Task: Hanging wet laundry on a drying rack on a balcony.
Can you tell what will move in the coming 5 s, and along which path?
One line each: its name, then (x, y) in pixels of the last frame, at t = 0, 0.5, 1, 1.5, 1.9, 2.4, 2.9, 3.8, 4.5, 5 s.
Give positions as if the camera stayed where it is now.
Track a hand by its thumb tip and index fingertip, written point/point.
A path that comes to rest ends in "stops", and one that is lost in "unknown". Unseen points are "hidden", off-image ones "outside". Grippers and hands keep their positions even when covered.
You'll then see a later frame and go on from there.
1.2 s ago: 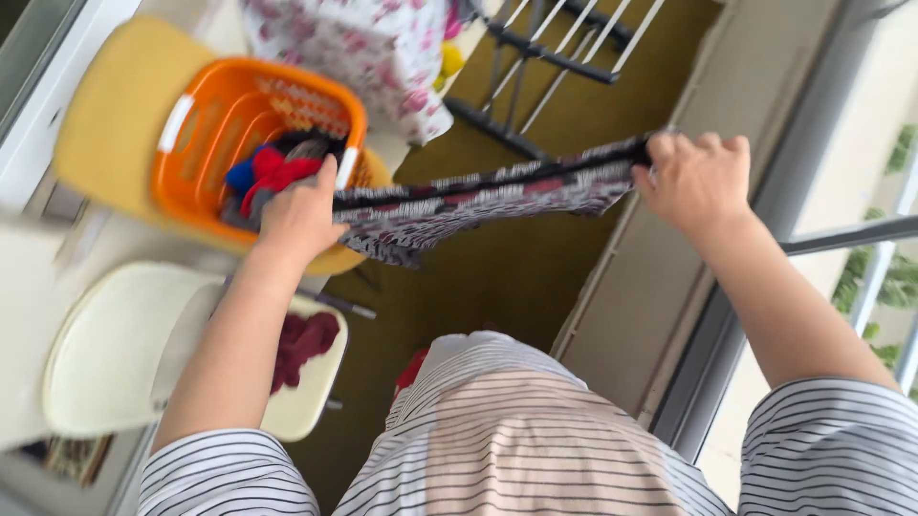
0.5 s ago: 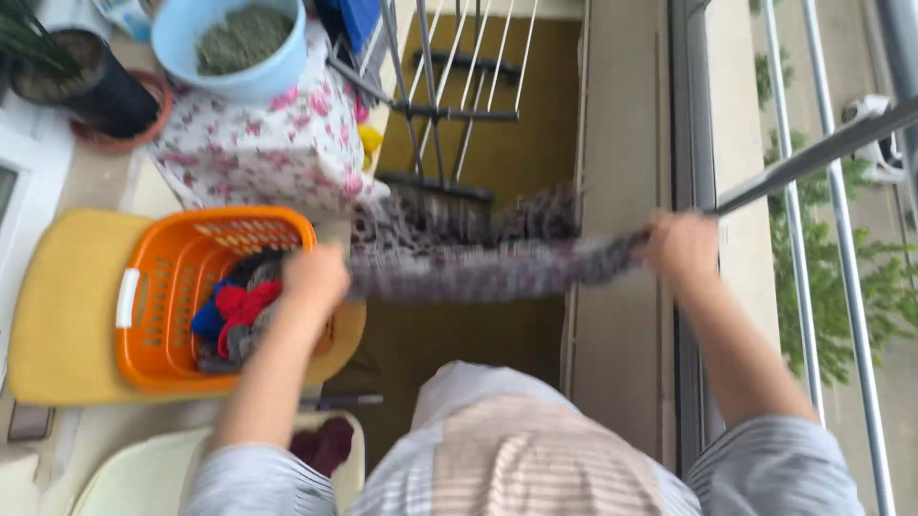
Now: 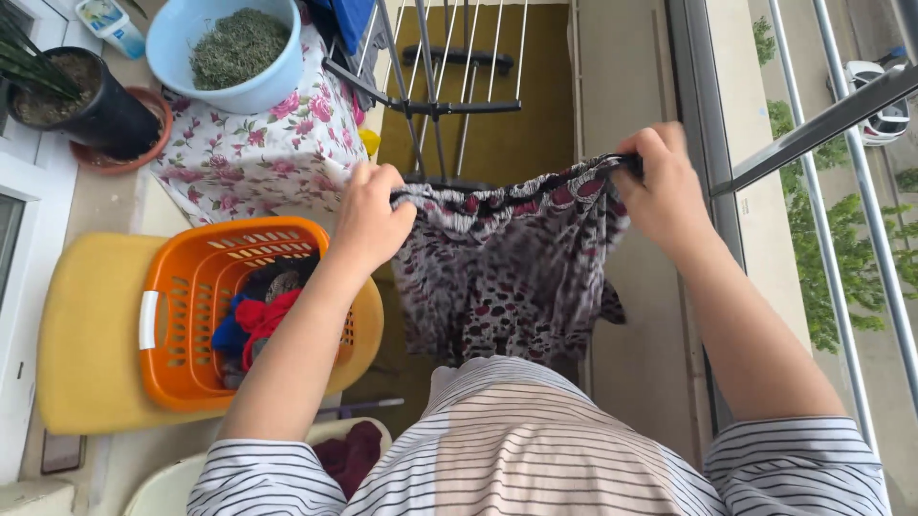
grey garment with burgundy and black spots: (505, 258) (499, 231) (560, 54) outside outside outside outside outside outside outside
left hand: (399, 205)/(395, 192) (448, 241)/(448, 219) (558, 80)/(562, 68) outside outside outside outside outside outside unknown
right hand: (621, 176)/(626, 155) (617, 143)/(605, 136) (615, 79)/(587, 9) (629, 23)/(627, 15) outside outside outside outside outside unknown

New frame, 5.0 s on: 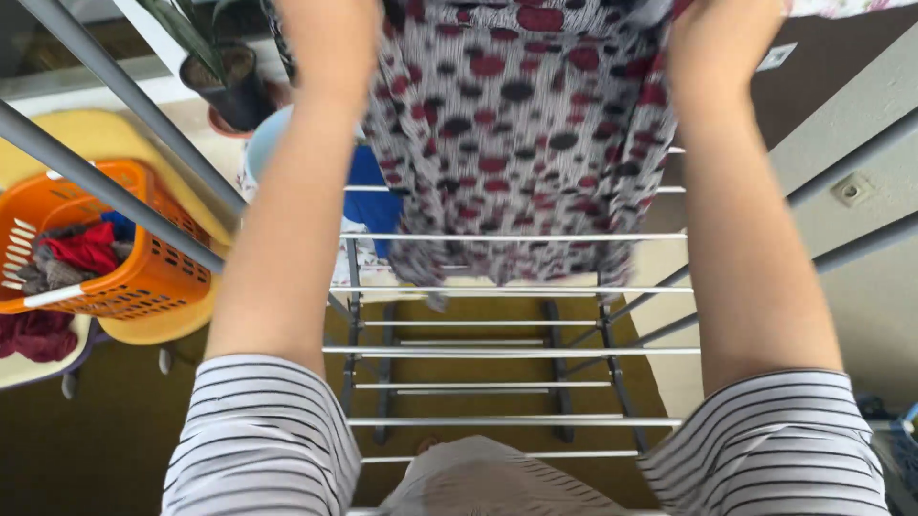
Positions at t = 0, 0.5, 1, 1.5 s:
grey garment with burgundy and black spots: (499, 200) (506, 205) (511, 208) (492, 234)

